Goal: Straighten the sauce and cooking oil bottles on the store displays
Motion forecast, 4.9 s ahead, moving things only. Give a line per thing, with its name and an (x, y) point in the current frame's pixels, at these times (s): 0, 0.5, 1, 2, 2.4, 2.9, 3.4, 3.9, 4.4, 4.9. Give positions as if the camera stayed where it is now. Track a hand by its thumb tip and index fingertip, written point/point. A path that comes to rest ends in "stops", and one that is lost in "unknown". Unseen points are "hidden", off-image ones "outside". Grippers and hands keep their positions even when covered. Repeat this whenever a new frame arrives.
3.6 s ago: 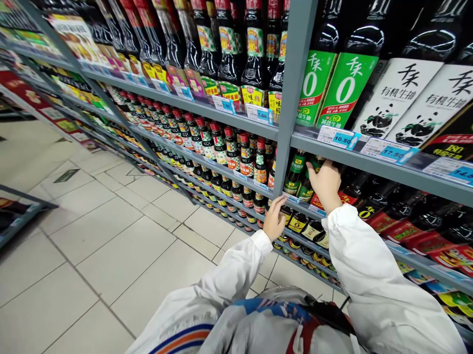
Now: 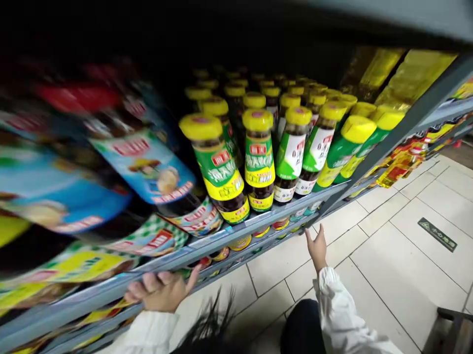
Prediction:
left hand: (198, 267)/(160, 269) (201, 255)/(152, 258) unknown
right hand: (307, 231)/(318, 224) (298, 226)/(312, 215) (272, 215)/(290, 197) (257, 230)/(271, 212) (250, 220)/(257, 206) (249, 222)/(267, 210) unknown

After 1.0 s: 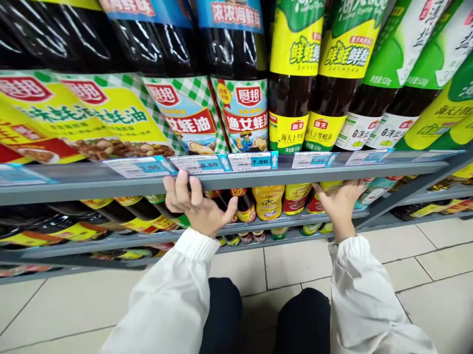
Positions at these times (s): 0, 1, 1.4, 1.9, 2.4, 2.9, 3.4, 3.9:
right hand: (316, 186)/(345, 170) (297, 194)/(319, 177) (289, 182)/(300, 171) (288, 185)/(312, 178) unknown

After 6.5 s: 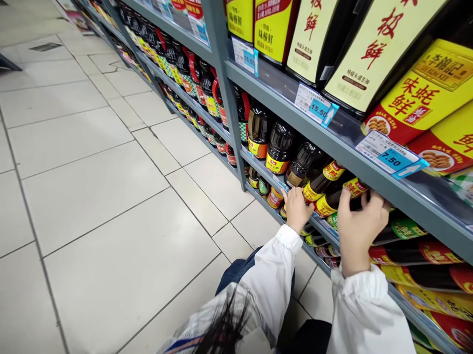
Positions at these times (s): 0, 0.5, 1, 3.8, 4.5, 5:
left hand: (310, 203)/(306, 194) (300, 187)/(288, 169) (301, 180)/(288, 163) (326, 144)/(336, 140) (298, 179)/(307, 157) (258, 125)/(255, 127)
right hand: (342, 191)/(365, 183) (318, 167)/(345, 167) (324, 173)/(328, 182) (269, 276)/(278, 264) (269, 277)/(278, 266) (265, 275)/(275, 265)

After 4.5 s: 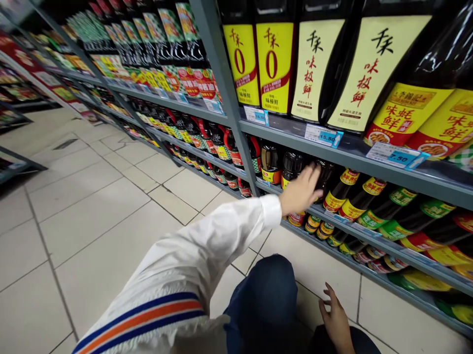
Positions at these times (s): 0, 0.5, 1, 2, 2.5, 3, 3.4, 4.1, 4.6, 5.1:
left hand: (322, 191)/(322, 171) (268, 157)/(266, 159) (267, 144)/(266, 151) (276, 135)/(276, 133) (276, 136)/(278, 133) (276, 140)/(276, 142) (274, 138)/(269, 136) (337, 174)/(323, 155) (334, 177)/(322, 156) (290, 187)/(296, 180)
right hand: (321, 298)/(324, 284) (316, 296)/(321, 283) (314, 299)/(318, 287) (313, 301)/(315, 291) (313, 300)/(313, 290) (313, 300)/(313, 290) (313, 298)/(313, 290) (334, 284)/(343, 272) stops

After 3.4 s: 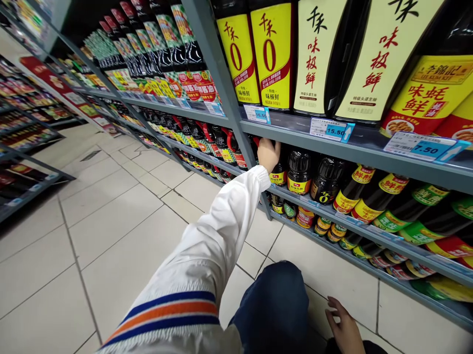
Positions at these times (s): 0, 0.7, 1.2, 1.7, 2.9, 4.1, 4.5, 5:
left hand: (278, 137)/(273, 136) (349, 173)/(332, 152) (345, 176)/(330, 154) (297, 189)/(303, 181) (287, 211)/(292, 201) (288, 206)/(290, 200) (274, 195)/(272, 190) (276, 198)/(274, 200)
right hand: (327, 309)/(326, 300) (350, 294)/(359, 281) (351, 291)/(359, 279) (351, 292)/(356, 281) (343, 293)/(351, 284) (338, 293)/(346, 284) stops

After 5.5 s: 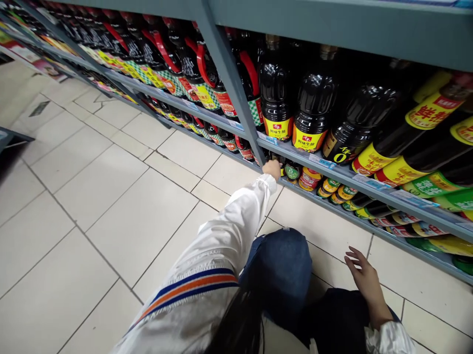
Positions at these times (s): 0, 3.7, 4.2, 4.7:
left hand: (283, 165)/(281, 168) (337, 179)/(334, 176) (341, 177)/(312, 161) (355, 189)/(318, 159)
right hand: (346, 257)/(348, 248) (362, 195)/(366, 186) (424, 236)/(437, 237) (422, 222)/(426, 221)

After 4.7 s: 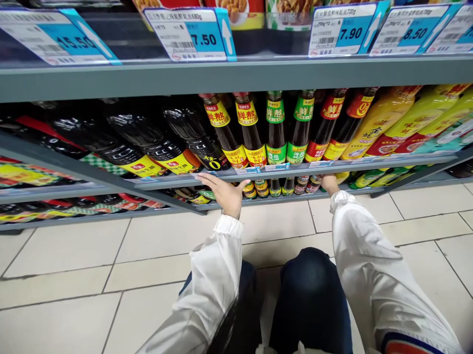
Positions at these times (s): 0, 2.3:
right hand: (314, 173)/(317, 171) (329, 175)/(345, 168)

